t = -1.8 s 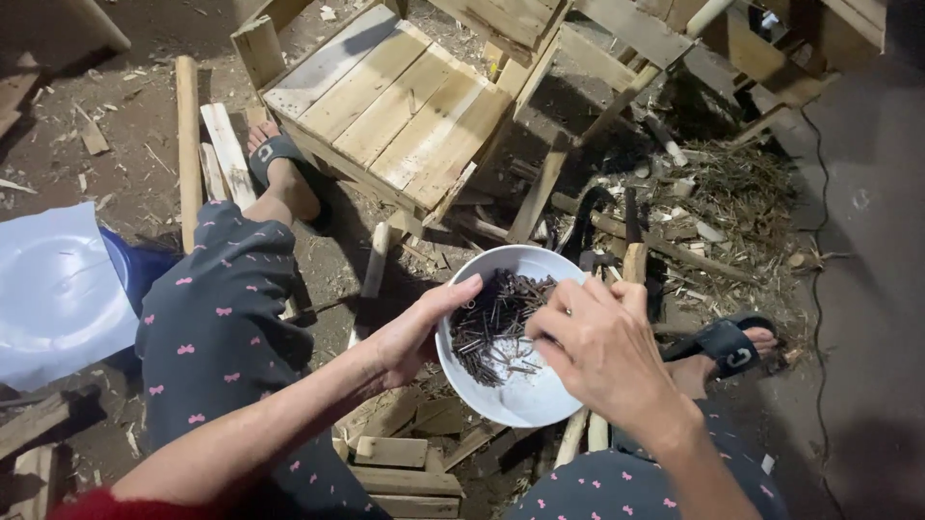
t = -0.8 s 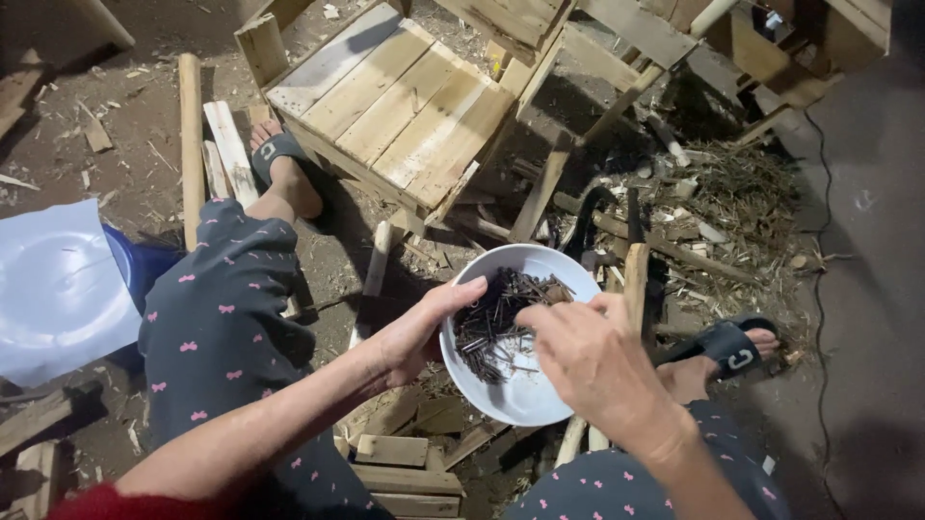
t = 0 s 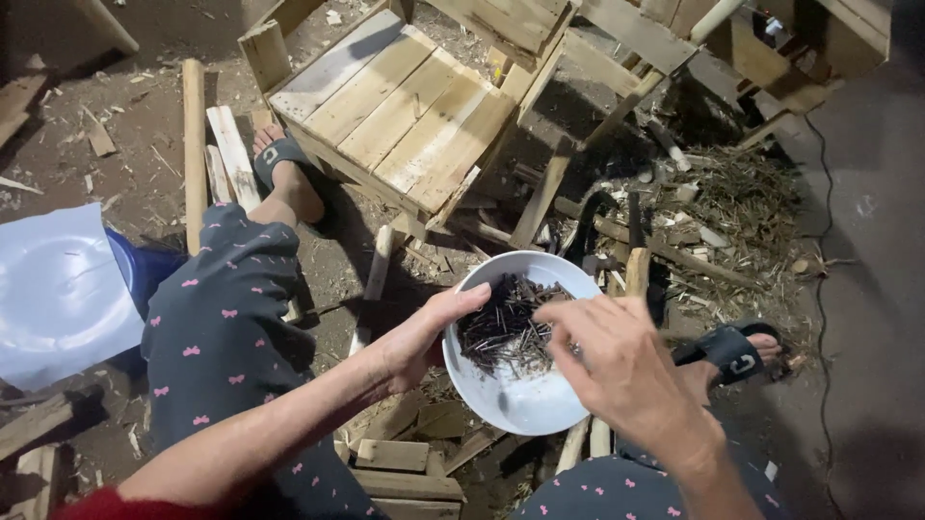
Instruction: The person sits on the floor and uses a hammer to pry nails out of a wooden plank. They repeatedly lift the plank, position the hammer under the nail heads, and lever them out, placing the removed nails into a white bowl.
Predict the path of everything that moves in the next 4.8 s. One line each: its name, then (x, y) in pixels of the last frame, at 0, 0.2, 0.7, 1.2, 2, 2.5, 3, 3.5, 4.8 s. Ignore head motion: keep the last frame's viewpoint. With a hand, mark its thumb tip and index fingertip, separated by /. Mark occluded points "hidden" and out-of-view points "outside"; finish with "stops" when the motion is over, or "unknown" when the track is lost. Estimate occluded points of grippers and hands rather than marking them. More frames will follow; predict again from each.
white bowl of nails: (525, 342) (525, 342) (527, 339) (515, 317) (369, 107) (368, 98) stops
small metal nail: hidden hidden hidden hidden (605, 266) (588, 271) (543, 305) (483, 338) hidden
left hand: (478, 295)/(504, 284) (480, 294)/(506, 286) (481, 293)/(505, 278) (473, 292)/(493, 268) (340, 101)/(325, 116) (322, 96)/(297, 109) (545, 323)/(553, 290) (485, 334)/(492, 329) (393, 170)/(392, 169)
right hand: (557, 339)/(537, 318) (539, 355)/(509, 352) (522, 371)/(528, 372) (513, 339)/(509, 350) (602, 267)/(606, 269) (579, 282)/(580, 285) (546, 307)/(546, 301) (492, 329)/(491, 320) (533, 339)/(539, 331)

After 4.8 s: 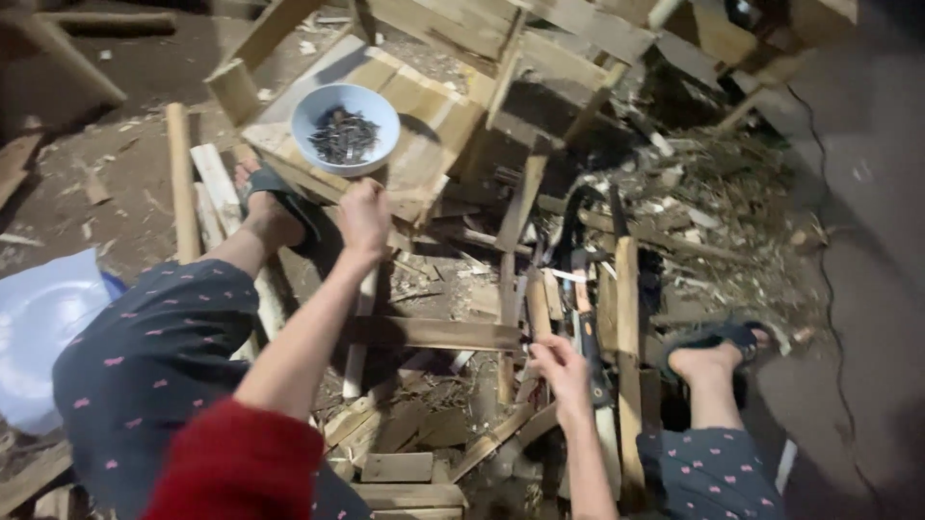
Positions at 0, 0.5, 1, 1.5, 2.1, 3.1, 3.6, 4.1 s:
claw hammer with orange and black handle: (585, 318) (585, 318) (585, 318) (611, 306) (599, 298) (627, 358) (592, 366) (576, 373)
left hand: (381, 196)/(380, 195) (390, 192)/(386, 189) (390, 184)/(388, 185) (345, 322)/(344, 326) (352, 335)/(352, 333) (445, 338)/(445, 333) (521, 390)/(517, 388) (522, 392)/(521, 387)
right hand: (532, 350)/(539, 341) (593, 410)/(605, 417) (589, 383)/(601, 368) (583, 363)/(588, 365) (596, 366)/(604, 365) (569, 362)/(573, 372) (531, 376)/(539, 382) (524, 380)/(533, 379)

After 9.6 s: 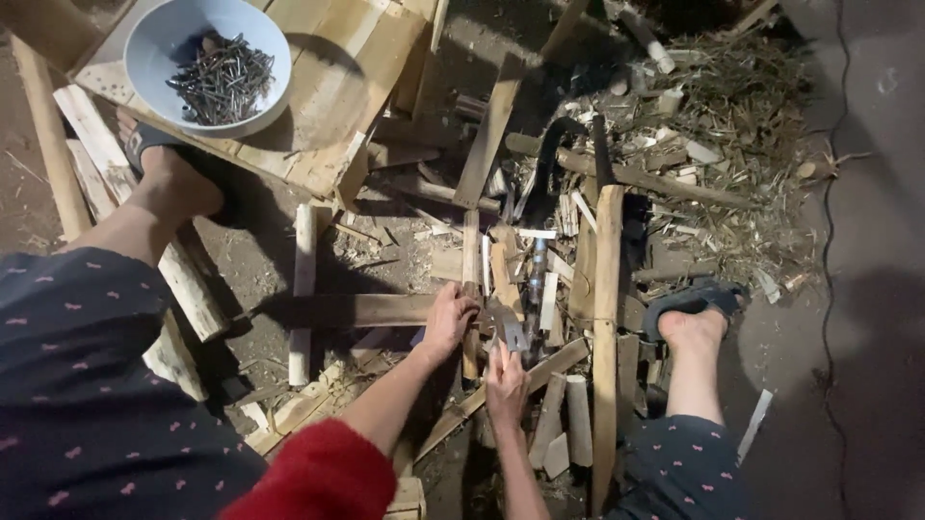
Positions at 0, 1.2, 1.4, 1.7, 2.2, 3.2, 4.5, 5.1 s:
left hand: (477, 310)/(475, 310) (467, 308)/(472, 291) (465, 311)/(472, 296) (466, 309)/(470, 295) (463, 310)/(472, 295) (469, 307)/(468, 293) (454, 320)/(471, 304) (413, 309)/(426, 270)
right hand: (495, 347)/(495, 350) (486, 363)/(495, 360) (487, 356)/(493, 350) (479, 349)/(495, 343) (488, 342)/(489, 330) (494, 365)/(498, 347) (503, 338)/(505, 331) (497, 350)/(500, 352)

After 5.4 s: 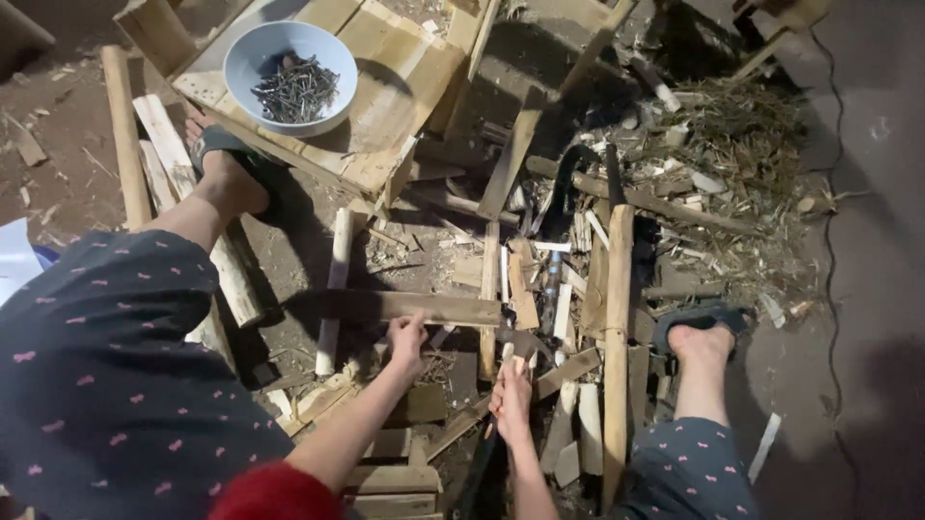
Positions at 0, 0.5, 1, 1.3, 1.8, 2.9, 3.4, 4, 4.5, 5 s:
flat wooden plank: (406, 308) (410, 301) (418, 313) (401, 336) (405, 388) (384, 338) (370, 336) (393, 404) (259, 519) (227, 514)
claw hammer with orange and black handle: (500, 396) (501, 400) (491, 413) stops
curved black sickle: (558, 214) (558, 214) (558, 214) (558, 214) (558, 214) (558, 214) (563, 225) (672, 169) (506, 225) (399, 267)
left hand: (420, 312)/(414, 320) (415, 306)/(417, 305) (423, 308)/(429, 296) (403, 303)/(408, 306) (451, 364)/(468, 340) (407, 300)/(407, 249) (396, 283)/(382, 235) (442, 294)/(454, 225) (392, 373)/(427, 250) (403, 361)/(412, 336)
right hand: (510, 361)/(501, 379) (506, 384)/(508, 384) (562, 344)/(553, 330) (557, 382)/(564, 354) (469, 354)/(469, 338) (536, 343)/(554, 346) (542, 346)/(555, 341) (566, 320)/(584, 298) (566, 397)/(560, 384) (540, 421)/(556, 395)

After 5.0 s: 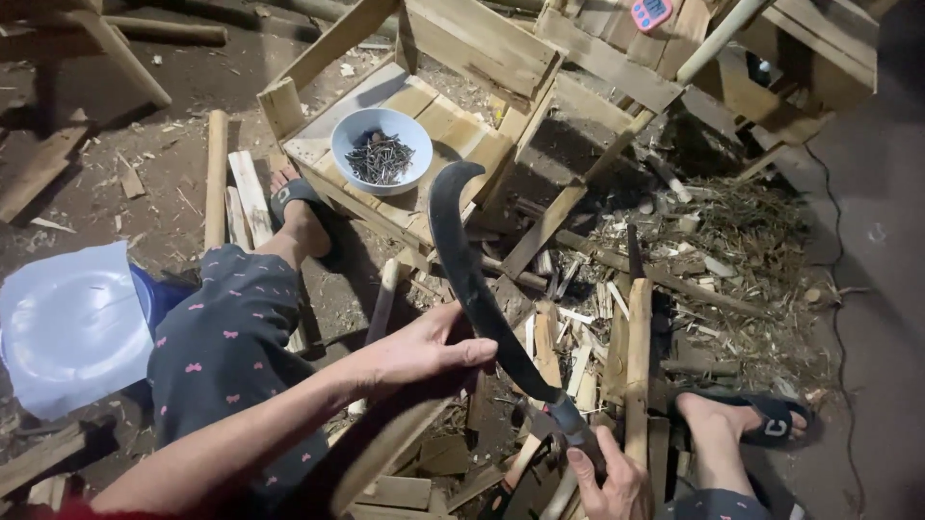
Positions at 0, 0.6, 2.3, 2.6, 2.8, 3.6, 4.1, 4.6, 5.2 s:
flat wooden plank: (405, 412) (399, 410) (379, 393) (384, 391) (400, 396) (437, 376) (440, 370) (440, 366) (425, 394)
claw hammer with orange and black handle: (520, 465) (520, 465) (520, 465) (520, 465) (520, 465) (520, 465) (520, 465) (519, 460) (543, 402)
curved black sickle: (474, 296) (476, 291) (451, 328) (602, 272) (606, 278) (585, 318) (576, 316) stops
left hand: (493, 350)/(488, 344) (487, 349)/(476, 359) (447, 371)/(467, 352) (453, 339)/(487, 296) (462, 346)/(493, 315) (485, 347)/(509, 293) (487, 352)/(513, 300) (471, 329)/(468, 283) (467, 314)/(468, 273)
right hand: (575, 453)/(588, 433) (582, 453)/(602, 438) (568, 465)/(566, 459) (596, 434)/(564, 434) (596, 397)/(587, 401) (686, 378)/(772, 409) (525, 412)/(545, 440) (519, 454)/(531, 460) (549, 373)/(537, 377)

